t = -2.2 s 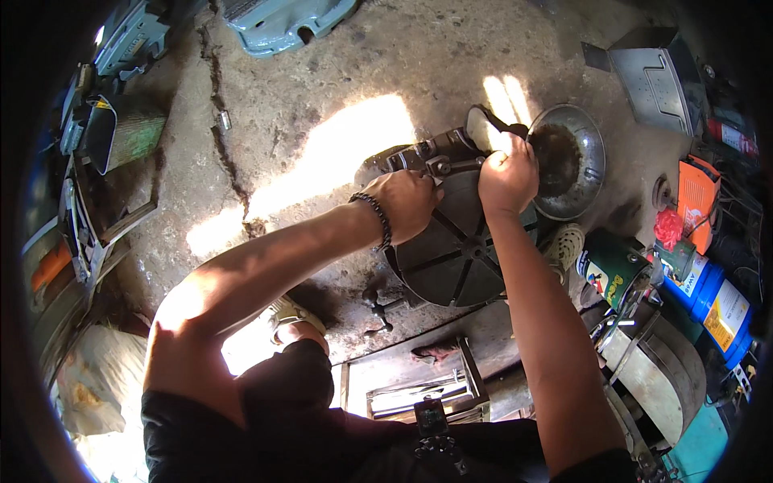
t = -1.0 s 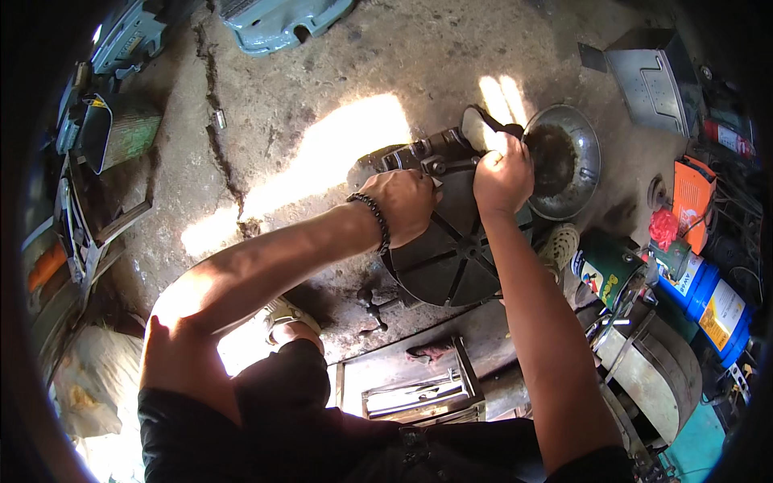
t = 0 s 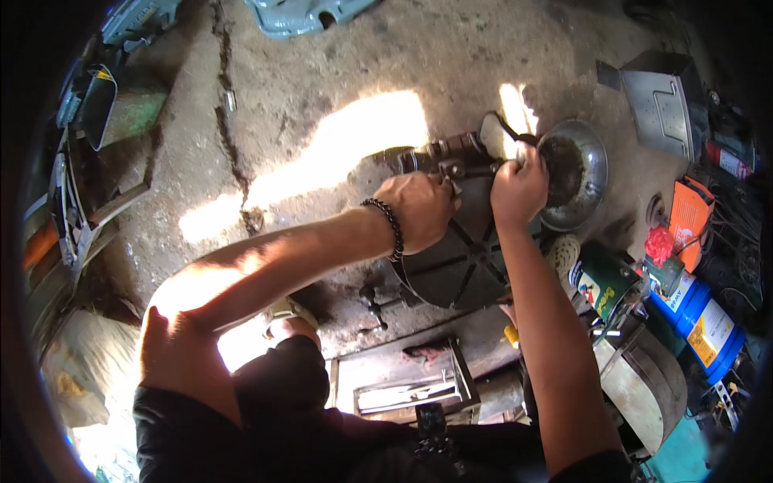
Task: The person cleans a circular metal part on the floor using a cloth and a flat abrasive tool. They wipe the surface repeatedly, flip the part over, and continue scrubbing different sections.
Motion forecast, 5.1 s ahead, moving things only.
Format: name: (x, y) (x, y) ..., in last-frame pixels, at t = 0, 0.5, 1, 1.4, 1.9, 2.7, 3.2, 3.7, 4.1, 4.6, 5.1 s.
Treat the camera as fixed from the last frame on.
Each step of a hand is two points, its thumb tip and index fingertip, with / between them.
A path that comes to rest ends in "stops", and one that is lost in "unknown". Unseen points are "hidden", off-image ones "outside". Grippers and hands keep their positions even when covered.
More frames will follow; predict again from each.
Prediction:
dirty grey cloth: (500, 136) (503, 138) (503, 133) (505, 135) (503, 137) (504, 137) (501, 138) (503, 143) (504, 135) (448, 140) (490, 182)
folded sandpaper sheet: (453, 187) (450, 185) (454, 184) (453, 180) (447, 195) (439, 193) (453, 187) (455, 191) (437, 187) (248, 250) (219, 261)
left hand: (454, 194)/(438, 189) (450, 192)/(431, 194) (452, 199)/(432, 199) (453, 194)/(436, 194) (450, 207)/(440, 195) (438, 212)/(429, 199) (454, 196)/(434, 197) (454, 201)/(435, 199) (442, 193)/(427, 194) (227, 240)/(236, 249) (201, 262)/(208, 239)
right hand: (520, 159)/(524, 142) (517, 160)/(522, 142) (519, 165)/(521, 148) (521, 160)/(525, 143) (520, 161)/(523, 144) (519, 164)/(522, 147) (518, 164)/(520, 147) (517, 169)/(519, 153) (521, 163)/(524, 145) (493, 157)/(462, 127) (534, 190)/(501, 172)

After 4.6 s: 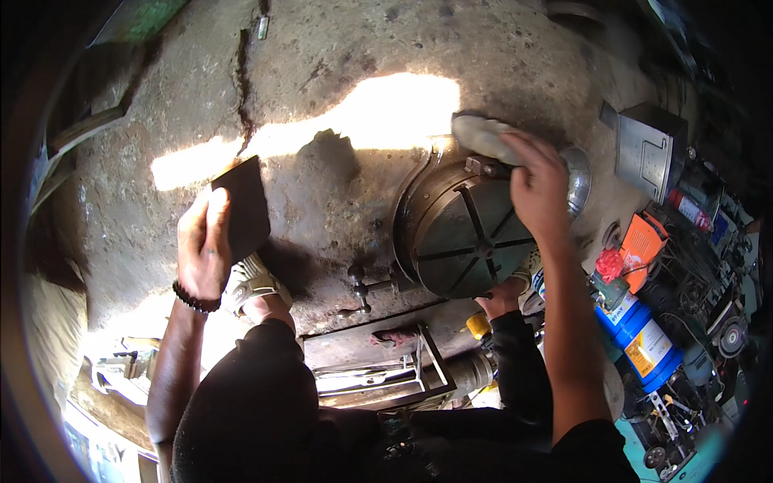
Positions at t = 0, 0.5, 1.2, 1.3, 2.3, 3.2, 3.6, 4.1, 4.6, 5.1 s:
dirty grey cloth: (488, 138) (513, 186) (482, 177) (490, 179) (450, 175) (417, 254) (549, 212) (532, 168) stops
folded sandpaper sheet: (243, 209) (200, 220) (175, 208) (173, 207) (202, 185) (245, 226) (373, 187) (431, 233) (457, 193) (454, 197)
left hand: (220, 193)/(225, 207) (177, 219)/(188, 189) (138, 236)/(141, 207) (135, 237)/(141, 208) (175, 199)/(178, 173) (233, 239)/(233, 213) (379, 197)/(372, 191) (434, 250)/(429, 210) (455, 207)/(455, 181) (457, 204)/(452, 185)
right hand: (524, 165)/(507, 131) (553, 203)/(525, 180) (522, 194)/(491, 180) (536, 193)/(503, 177) (454, 206)/(444, 191) (413, 298)/(409, 288) (560, 249)/(565, 220) (535, 184)/(541, 168) stops

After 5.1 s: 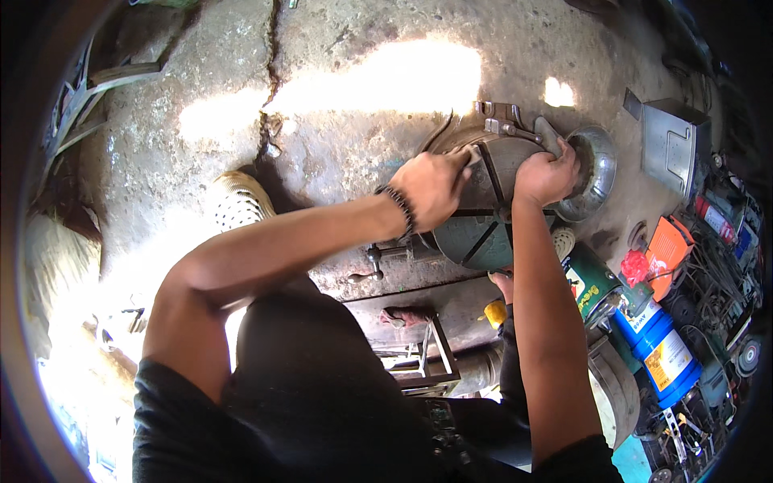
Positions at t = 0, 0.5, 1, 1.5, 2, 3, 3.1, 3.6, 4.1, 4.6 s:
folded sandpaper sheet: (470, 156) (476, 149) (474, 154) (470, 155) (472, 157) (454, 184) (453, 172) (448, 192) (437, 197) (441, 205)
left hand: (471, 161)/(469, 146) (471, 161)/(463, 152) (467, 163)/(463, 147) (466, 165)/(457, 153) (466, 167)/(458, 154) (450, 199)/(442, 170) (450, 195)/(443, 165) (443, 209)/(442, 178) (438, 225)/(432, 195) (433, 228)/(430, 206)

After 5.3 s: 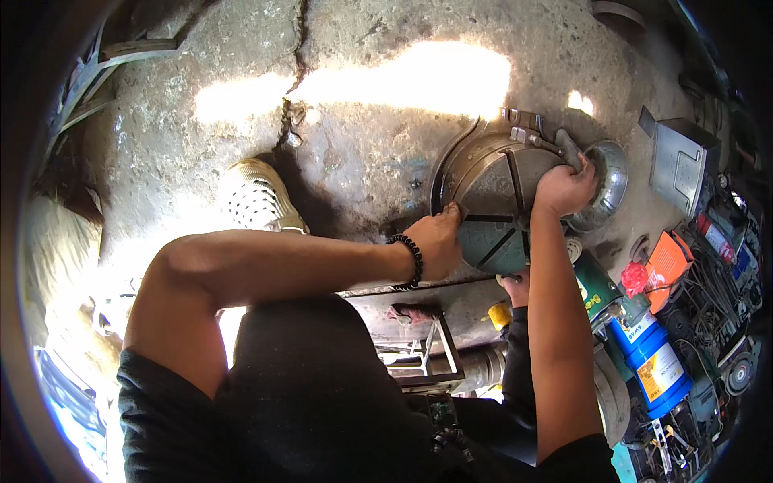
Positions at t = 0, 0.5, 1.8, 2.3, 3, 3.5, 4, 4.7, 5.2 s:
dirty grey cloth: (569, 150) (567, 150) (568, 149) (567, 147) (504, 111) (457, 194) (504, 116) (433, 280) (510, 143)
folded sandpaper sheet: (459, 211) (447, 205) (507, 165) (504, 163) (341, 83) (301, 84) (263, 97) (239, 101) (258, 95)
left hand: (450, 235)/(450, 200) (449, 234)/(447, 202) (491, 192)/(490, 158) (488, 190)/(487, 164) (331, 105)/(335, 101) (280, 99)/(288, 91) (245, 101)/(262, 95) (220, 109)/(234, 89) (215, 117)/(234, 95)
right hand: (573, 172)/(579, 156) (573, 172)/(579, 156) (572, 170)/(576, 154) (572, 170)/(577, 154) (547, 141)/(526, 115) (444, 227)/(449, 221) (543, 149)/(512, 122) (453, 297)/(440, 284) (530, 164)/(509, 146)

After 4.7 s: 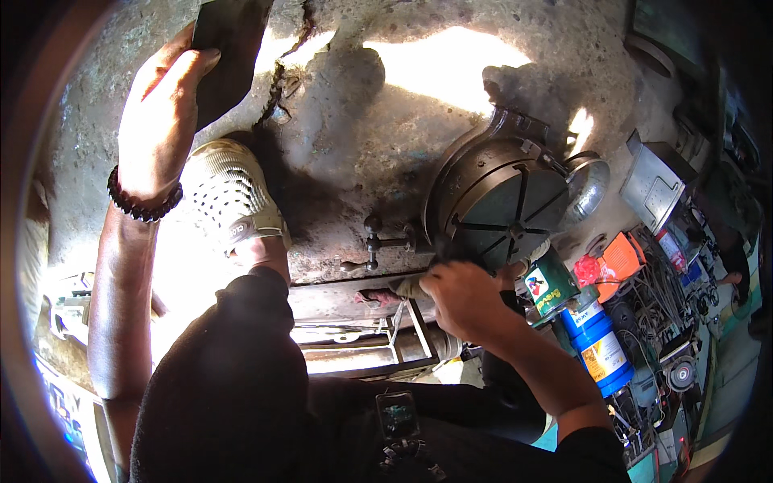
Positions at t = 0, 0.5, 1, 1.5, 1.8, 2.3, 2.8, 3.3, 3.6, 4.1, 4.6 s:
dirty grey cloth: (423, 280) (528, 161) (450, 221) (426, 217) (510, 158) (543, 175) (434, 262) (527, 157) (466, 220) (533, 232) (532, 247)
folded sandpaper sheet: (226, 58) (251, 53) (256, 61) (253, 66) (256, 67) (262, 68) (262, 62) (263, 69) (267, 68) (295, 80) (376, 172)
left hand: (198, 67)/(221, 42) (189, 77)/(220, 50) (224, 73)/(240, 45) (220, 83)/(235, 57) (224, 84)/(237, 60) (227, 95)/(247, 71) (220, 87)/(242, 63) (229, 90)/(246, 70) (228, 91)/(246, 71) (270, 96)/(284, 85) (352, 174)/(374, 152)
right hand: (443, 299)/(429, 284) (542, 185)/(525, 162) (437, 263)/(418, 232) (454, 263)/(433, 224) (507, 198)/(492, 160) (551, 227)/(544, 188) (427, 289)/(416, 272) (540, 204)/(525, 171) (450, 263)/(434, 246) (535, 261)/(541, 230) (424, 224)/(438, 165)

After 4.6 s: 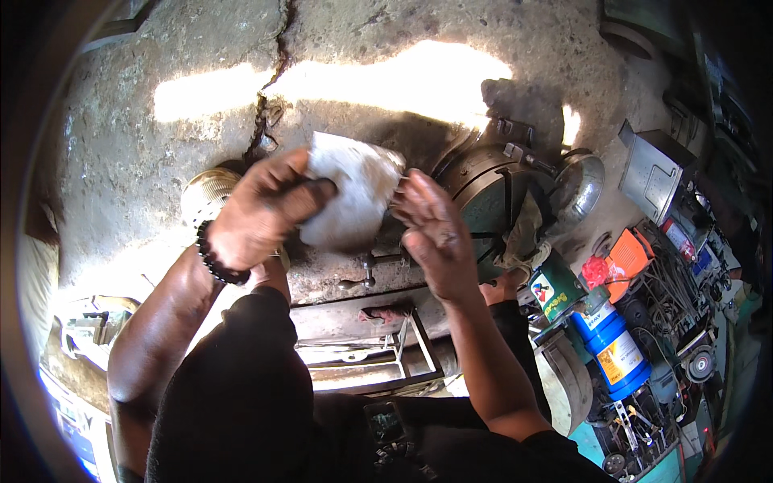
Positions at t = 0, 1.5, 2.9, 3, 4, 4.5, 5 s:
folded sandpaper sheet: (349, 191) (489, 166) (476, 174) (476, 176) hidden hidden hidden
left hand: (326, 195)/(346, 172) (275, 168)/(277, 150) (280, 157)/(289, 139) (280, 155)/(288, 137) (300, 153)/(307, 135) (291, 153)/(297, 134) (280, 150)/(290, 130)
right hand: (403, 236)/(413, 178) (513, 175)/(490, 164) (499, 176)/(475, 173) (499, 177)/(476, 174) (485, 188)/(472, 188) (476, 191)/(468, 196) (465, 199)/(461, 206)

